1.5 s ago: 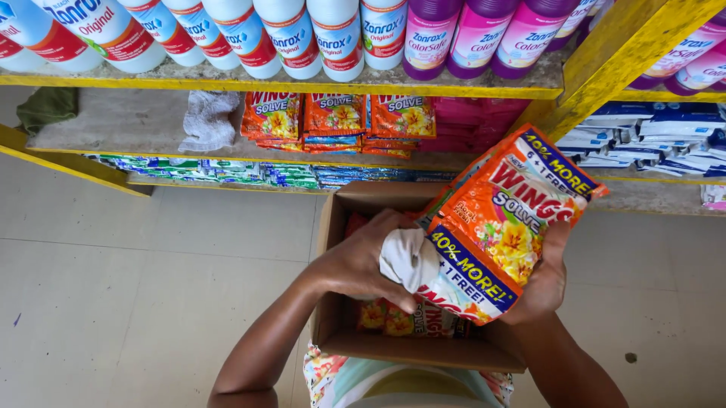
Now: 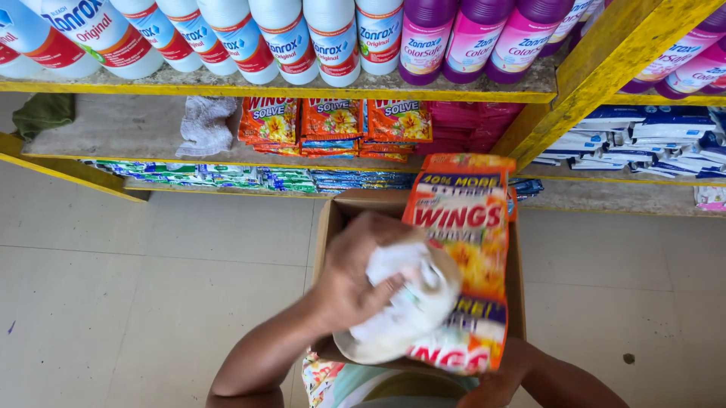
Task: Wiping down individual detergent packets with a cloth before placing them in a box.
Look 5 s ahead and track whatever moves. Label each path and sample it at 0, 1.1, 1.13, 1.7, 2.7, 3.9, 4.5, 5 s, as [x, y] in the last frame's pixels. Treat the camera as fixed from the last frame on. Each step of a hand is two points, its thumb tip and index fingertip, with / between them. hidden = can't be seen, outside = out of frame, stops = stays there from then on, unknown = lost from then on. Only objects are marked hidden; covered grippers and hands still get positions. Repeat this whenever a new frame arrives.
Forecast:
orange Wings detergent sachet strip: [463, 255] [489, 224] [489, 225] [467, 226] [481, 229] [484, 231] [467, 219] [487, 226]
white wiping cloth: [403, 297] [422, 257] [431, 260] [456, 258] [459, 257] [446, 246] [446, 258] [446, 247]
left hand: [418, 274]/[420, 228] [451, 231]/[458, 189] [467, 241]/[474, 195] [504, 298]/[512, 248] [485, 274]/[503, 230] [475, 269]/[475, 209] [504, 317]/[506, 252] [488, 290]/[488, 249]
right hand: [532, 349]/[507, 342] [575, 242]/[476, 203] [573, 244]/[472, 211] [576, 251]/[485, 221] [524, 245]/[470, 221] [580, 245]/[485, 204] [557, 248]/[495, 245] [588, 257]/[511, 210]

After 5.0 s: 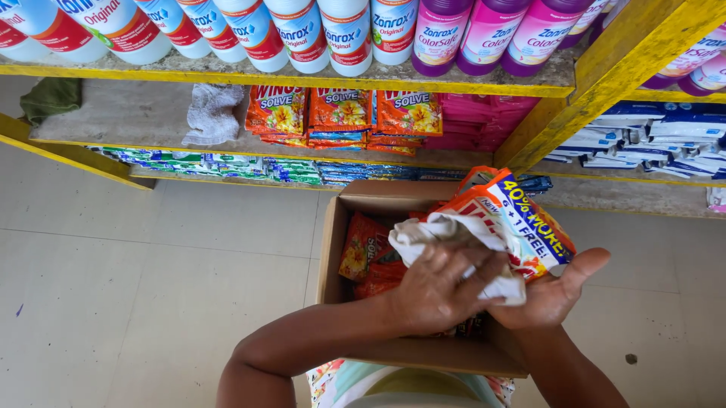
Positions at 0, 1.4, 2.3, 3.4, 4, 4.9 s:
orange Wings detergent sachet strip: [499, 227] [493, 238] [488, 238] [457, 267] [489, 254] [462, 211]
white wiping cloth: [456, 247] [442, 238] [445, 235] [385, 252] [403, 278] [470, 243]
left hand: [498, 293]/[500, 251] [500, 278]/[502, 240] [497, 283]/[496, 250] [407, 276]/[421, 266] [436, 244]/[438, 237] [519, 290]/[531, 248]
right hand: [605, 262]/[524, 210] [587, 270]/[487, 218] [582, 272]/[486, 226] [498, 245]/[448, 250] [519, 317]/[502, 204] [555, 212]/[512, 224]

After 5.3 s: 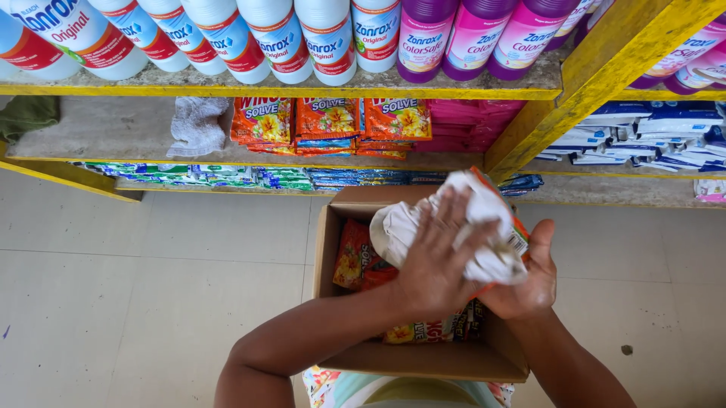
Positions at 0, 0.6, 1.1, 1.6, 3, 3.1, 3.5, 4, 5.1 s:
orange Wings detergent sachet strip: [488, 227] [480, 208] [508, 215] [475, 242] [462, 223] [457, 223] [464, 222] [460, 222] [450, 234]
white wiping cloth: [459, 229] [460, 247] [462, 236] [448, 243] [476, 257] [476, 258] [478, 253] [481, 252] [481, 236]
left hand: [497, 278]/[497, 224] [509, 314]/[515, 243] [510, 313]/[506, 235] [460, 278]/[438, 234] [509, 287]/[521, 250] [506, 278]/[526, 251] [506, 275]/[518, 248] [502, 272]/[526, 250] [497, 259]/[517, 237]
right hand: [561, 224]/[488, 217] [540, 223]/[488, 208] [550, 230]/[493, 211] [519, 217]/[466, 207] [550, 229]/[491, 225] [542, 233]/[480, 232] [557, 233]/[491, 238] [549, 234]/[488, 223] [546, 242]/[474, 234]

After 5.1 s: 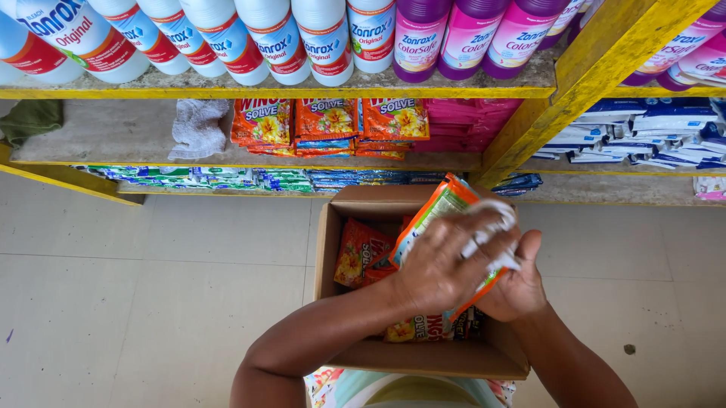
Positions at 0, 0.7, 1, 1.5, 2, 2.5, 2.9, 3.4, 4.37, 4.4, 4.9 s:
orange Wings detergent sachet strip: [451, 232] [459, 227] [478, 248] [474, 247] [494, 236] [473, 235] [487, 237] [481, 241] [477, 237] [474, 234] [433, 265]
white wiping cloth: [482, 232] [477, 231] [456, 211] [458, 221] [448, 213] [462, 226] [446, 201] [453, 207] [413, 237] [414, 240] [378, 249]
left hand: [498, 255]/[517, 233] [495, 249]/[517, 228] [483, 236]/[500, 208] [481, 244]/[500, 225] [473, 238]/[483, 206] [486, 242]/[501, 228] [466, 218]/[479, 192] [474, 226]/[489, 205] [439, 228]/[426, 172] [438, 227]/[423, 170] [406, 214]/[379, 152]
right hand: [547, 239]/[475, 231] [556, 239]/[479, 224] [564, 246]/[471, 217] [570, 246]/[469, 223] [595, 243]/[499, 193] [574, 242]/[480, 209] [596, 249]/[489, 198] [588, 246]/[484, 203] [500, 357]/[479, 237] [478, 355]/[463, 241] [439, 324]/[442, 303]

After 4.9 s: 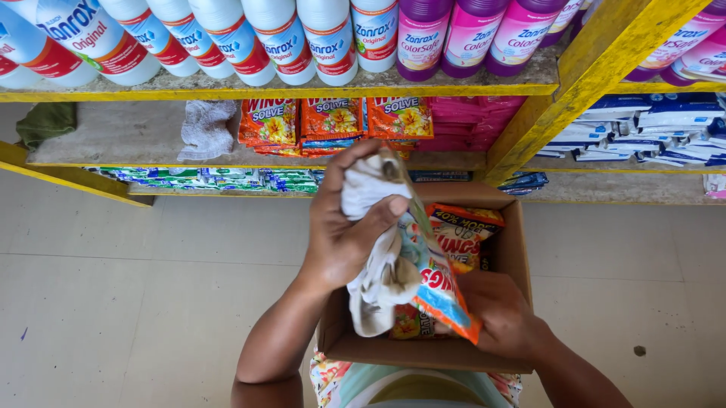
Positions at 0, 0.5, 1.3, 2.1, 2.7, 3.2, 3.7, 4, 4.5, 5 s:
orange Wings detergent sachet strip: [431, 261] [474, 234] [485, 225] [467, 217] [495, 215] [485, 239] [479, 237] [472, 228] [504, 213] [478, 233]
white wiping cloth: [377, 244] [366, 228] [405, 218] [463, 251] [455, 226] [465, 188] [456, 191] [470, 228] [454, 235] [417, 242]
left hand: [404, 209]/[377, 149] [367, 221]/[382, 186] [433, 183]/[420, 152] [505, 258]/[521, 231] [472, 230]/[494, 203] [490, 199]/[500, 167] [497, 218]/[499, 170] [517, 253]/[533, 213] [477, 262]/[490, 228] [432, 265]/[426, 213]
right hand: [439, 319]/[441, 299] [488, 280]/[492, 265] [500, 251]/[480, 226] [477, 272]/[480, 224] [490, 268]/[489, 231] [486, 285]/[479, 248] [480, 280]/[475, 243] [479, 280]/[480, 239] [510, 244]/[505, 217] [510, 235]/[497, 227]

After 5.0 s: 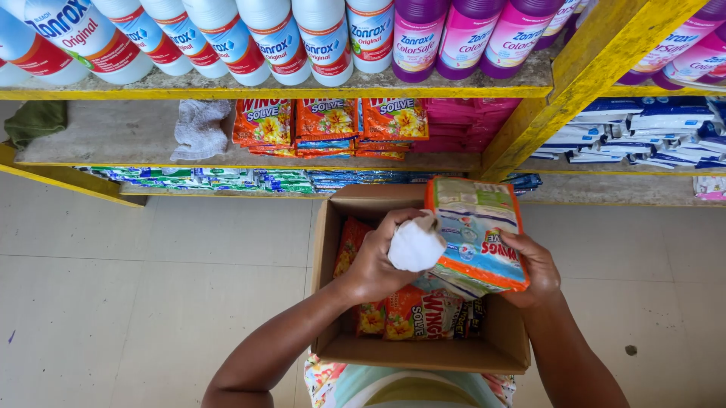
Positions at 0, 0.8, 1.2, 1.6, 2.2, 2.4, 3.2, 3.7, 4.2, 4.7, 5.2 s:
orange Wings detergent sachet strip: [476, 235] [483, 241] [471, 228] [473, 210] [482, 228] [479, 229] [479, 234] [485, 232] [494, 228] [494, 223] [488, 228]
white wiping cloth: [415, 245] [416, 192] [469, 215] [463, 223] [459, 204] [449, 191] [455, 187] [458, 190] [466, 196] [449, 187] [467, 196]
left hand: [431, 268]/[424, 215] [451, 214]/[415, 155] [505, 260]/[498, 188] [502, 260]/[503, 212] [478, 223]/[479, 195] [461, 215]/[455, 188] [464, 210]/[459, 189] [461, 217]/[455, 198] [473, 223]/[471, 202] [458, 214]/[452, 194] [475, 222]/[479, 204]
right hand: [507, 236]/[495, 229] [488, 308]/[480, 253] [507, 230]/[474, 221] [514, 216]/[475, 222] [516, 215]/[482, 218] [518, 215]/[481, 217] [508, 231]/[482, 227] [521, 228]/[482, 224] [530, 228]/[493, 218] [532, 225]/[491, 217] [526, 224]/[488, 223]

